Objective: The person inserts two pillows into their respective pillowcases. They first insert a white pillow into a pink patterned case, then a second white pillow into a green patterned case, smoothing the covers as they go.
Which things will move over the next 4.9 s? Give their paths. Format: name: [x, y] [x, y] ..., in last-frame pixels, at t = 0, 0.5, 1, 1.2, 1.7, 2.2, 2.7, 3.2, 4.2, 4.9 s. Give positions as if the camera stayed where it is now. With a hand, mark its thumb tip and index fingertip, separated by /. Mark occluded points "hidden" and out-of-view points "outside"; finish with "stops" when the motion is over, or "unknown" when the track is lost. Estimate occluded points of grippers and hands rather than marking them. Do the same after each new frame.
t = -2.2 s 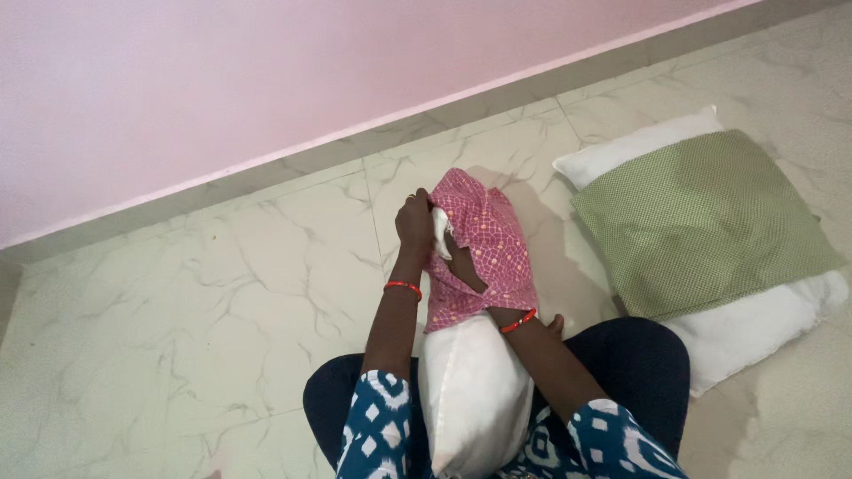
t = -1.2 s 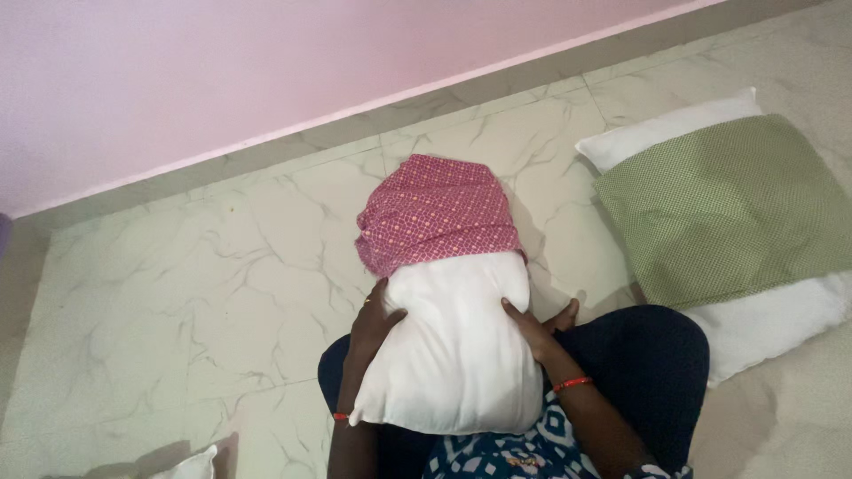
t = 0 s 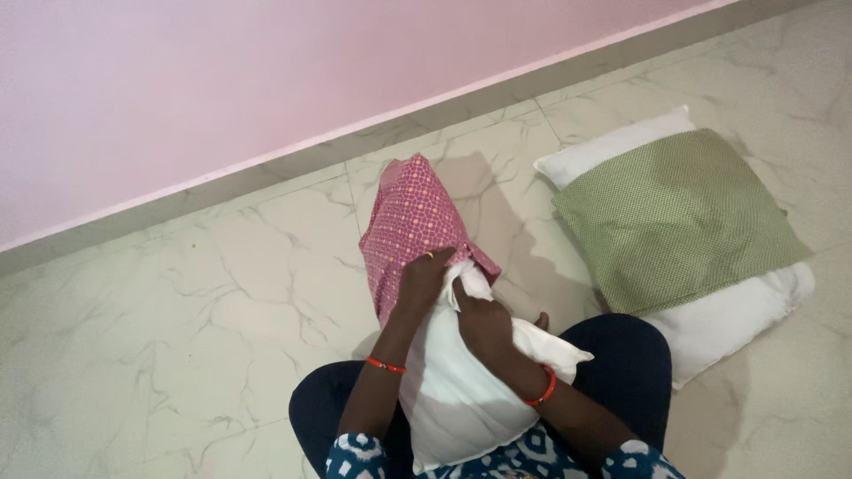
white pillow: [453, 357] [481, 364] [464, 335] [440, 316] [457, 279] [461, 303] [485, 375] [442, 307] [472, 331] [470, 323]
pink patterned pillowcase: [417, 229] [432, 236] [429, 233] [429, 217] [452, 193] [457, 197] [468, 224] [403, 216] [431, 222] [417, 223]
left hand: [443, 266]/[452, 249] [491, 304]/[497, 291] [413, 358]/[418, 352] [377, 324]/[387, 314] [451, 343]/[464, 334] [432, 249]/[430, 247] [482, 335]/[483, 326] [393, 298]/[394, 297] [396, 345]/[396, 330] [445, 281]/[443, 261]
right hand: [465, 311]/[459, 282] [488, 281]/[495, 273] [514, 324]/[535, 292] [487, 342]/[499, 320] [487, 359]/[482, 342] [459, 398]/[478, 375] [485, 330]/[487, 306] [435, 371]/[440, 347] [519, 289]/[522, 283] [471, 359]/[461, 324]

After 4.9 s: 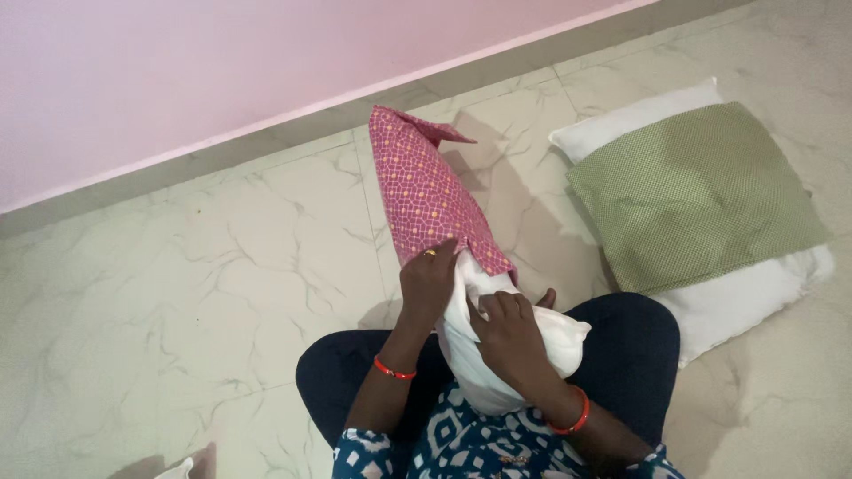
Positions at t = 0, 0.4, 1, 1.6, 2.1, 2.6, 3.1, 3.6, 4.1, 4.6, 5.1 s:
white pillow: [479, 299] [461, 353] [493, 299] [450, 275] [481, 268] [479, 281] [493, 349] [430, 232] [473, 294] [487, 287] [484, 332]
pink patterned pillowcase: [429, 197] [458, 234] [479, 188] [454, 174] [463, 174] [465, 169] [474, 206] [447, 205] [397, 217] [403, 212] [418, 220]
left hand: [455, 257]/[454, 236] [531, 350]/[537, 333] [457, 305]/[455, 298] [433, 279]/[420, 269] [508, 325]/[505, 293] [461, 240]/[461, 220] [501, 327]/[514, 324] [467, 320]/[470, 314] [416, 307]/[405, 281] [453, 323]/[430, 284] [469, 311]/[438, 281]
right hand: [479, 335]/[470, 300] [461, 296]/[462, 275] [528, 287]/[561, 267] [492, 306]/[493, 297] [508, 305]/[510, 264] [474, 371]/[489, 304] [486, 304]/[489, 279] [441, 282]/[443, 271] [499, 268]/[497, 272] [494, 273]/[498, 264] [478, 353]/[480, 340]

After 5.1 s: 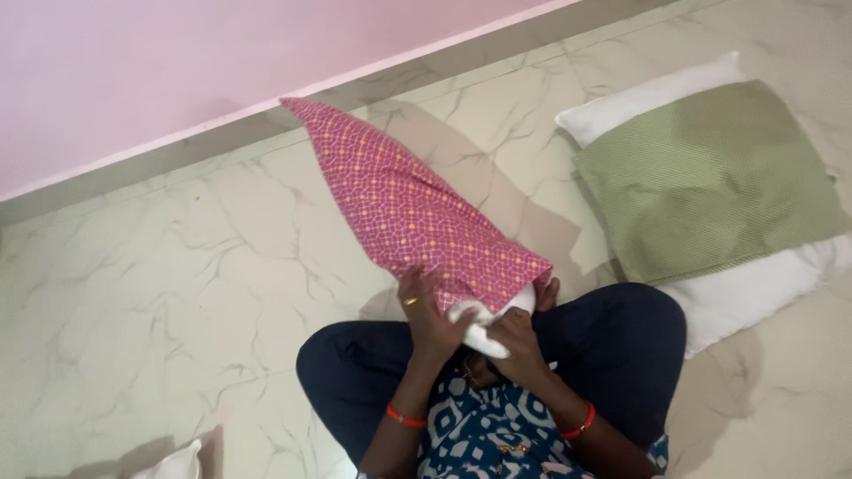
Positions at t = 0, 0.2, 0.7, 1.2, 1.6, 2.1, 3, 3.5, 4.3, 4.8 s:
white pillow: [485, 326] [504, 315] [491, 296] [482, 282] [476, 274] [486, 266] hidden hidden [446, 271] [444, 273]
pink patterned pillowcase: [415, 213] [412, 207] [429, 221] [423, 213] [450, 181] [458, 172] [470, 174] [463, 172] [443, 167] [443, 169]
left hand: [469, 305]/[437, 276] [474, 279]/[457, 240] [549, 327]/[562, 312] [521, 312]/[523, 288] [473, 309]/[457, 286] [419, 277]/[400, 275] [448, 293]/[447, 289] [450, 295]/[431, 287] [418, 273]/[411, 276] [411, 272]/[404, 271]
right hand: [479, 347]/[481, 334] [487, 335]/[503, 308] [480, 316]/[489, 289] [480, 255]/[490, 237] [508, 253]/[522, 249] [520, 246]/[522, 240] [469, 258]/[473, 249] [494, 250]/[488, 248] [491, 266]/[491, 265] [517, 264]/[521, 251]

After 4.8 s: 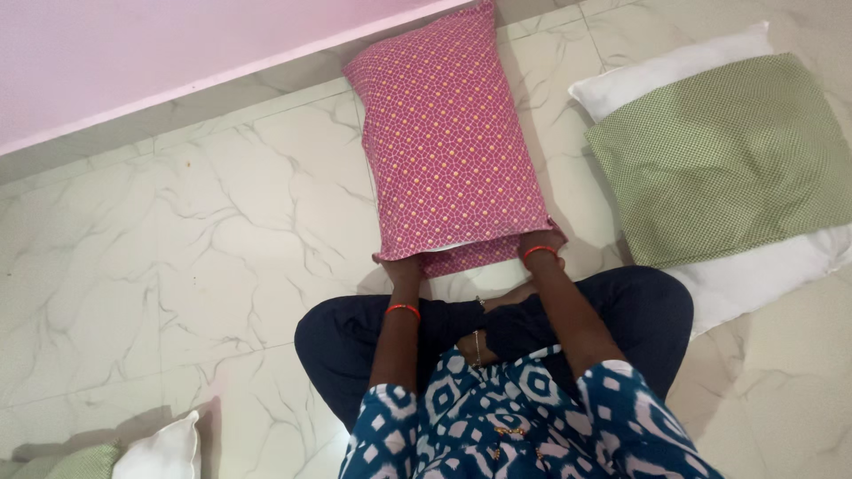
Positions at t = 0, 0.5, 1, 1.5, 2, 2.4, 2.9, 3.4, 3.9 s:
pink patterned pillowcase: [449, 140] [452, 140] [451, 139] [447, 143] [445, 156] [424, 148] [409, 228] [448, 204] [456, 207]
left hand: [413, 246]/[406, 245] [411, 288]/[410, 269] [418, 268]/[417, 254] [411, 241]/[404, 239] [418, 240]/[411, 238] [425, 246]/[417, 250] [409, 233]/[421, 234] [468, 253]/[475, 257] [417, 189]/[395, 167]
right hand: [521, 241]/[526, 227] [554, 238]/[543, 231] [549, 216]/[547, 207] [535, 210]/[534, 203] [515, 217]/[523, 209] [469, 268]/[467, 256] [514, 250]/[503, 238] [566, 223]/[570, 212] [503, 172]/[518, 145]

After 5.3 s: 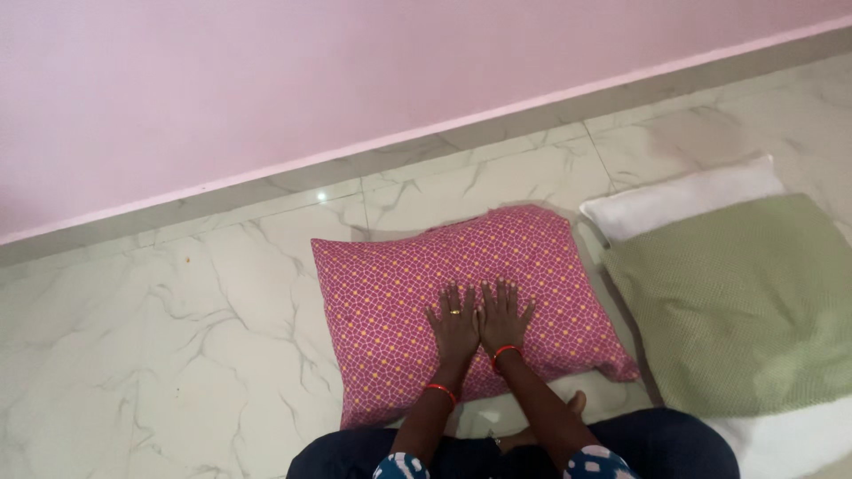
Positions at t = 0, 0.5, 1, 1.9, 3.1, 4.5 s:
pink patterned pillowcase: [463, 306] [456, 293] [468, 295] [467, 293] [375, 315] [285, 317]
left hand: [477, 309]/[467, 286] [472, 300]/[463, 274] [398, 305]/[370, 289] [404, 314]/[376, 294] [410, 368]/[445, 366] [238, 416]/[263, 417]
right hand: [480, 306]/[488, 281] [478, 302]/[483, 277] [520, 281]/[532, 253] [542, 295]/[579, 271] [508, 362]/[493, 357] [512, 362]/[489, 367]

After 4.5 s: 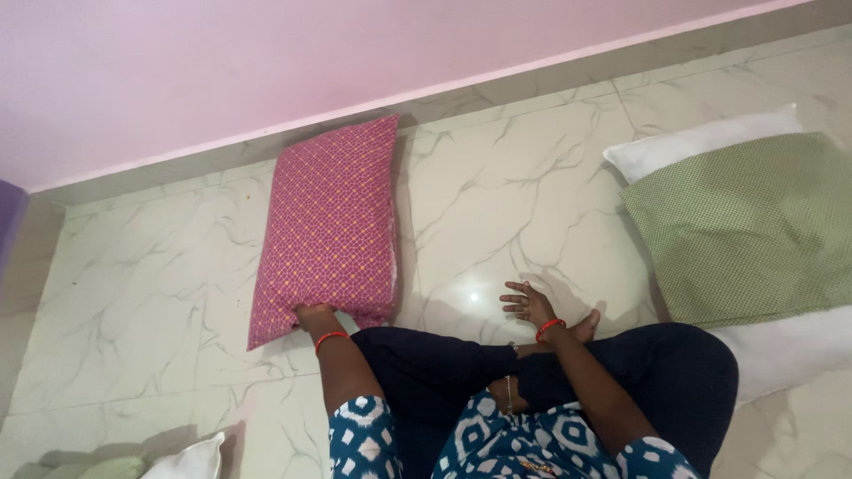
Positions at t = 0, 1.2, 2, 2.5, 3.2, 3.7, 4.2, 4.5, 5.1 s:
pink patterned pillowcase: [330, 224] [321, 242] stops
white pillow: [748, 249] [748, 249] [698, 216] [598, 196] [485, 210] stops
green checked pillowcase: [748, 230] [748, 230] [700, 194] [593, 189] [479, 199] stops
left hand: [288, 301]/[306, 310] [480, 285]/[477, 281] [478, 293]/[477, 289] [492, 301]/[484, 282] [446, 283]/[439, 270] [442, 295]/[443, 277] [425, 283]/[423, 279] [418, 243]/[420, 235] [451, 270]/[436, 273]
right hand: [523, 276]/[502, 283] [737, 261]/[814, 297] [668, 238]/[709, 226] [602, 232]/[623, 211] [555, 255]/[557, 241] [554, 255]/[552, 232] [555, 255]/[556, 227] [552, 211]/[546, 199] [551, 254]/[585, 245]

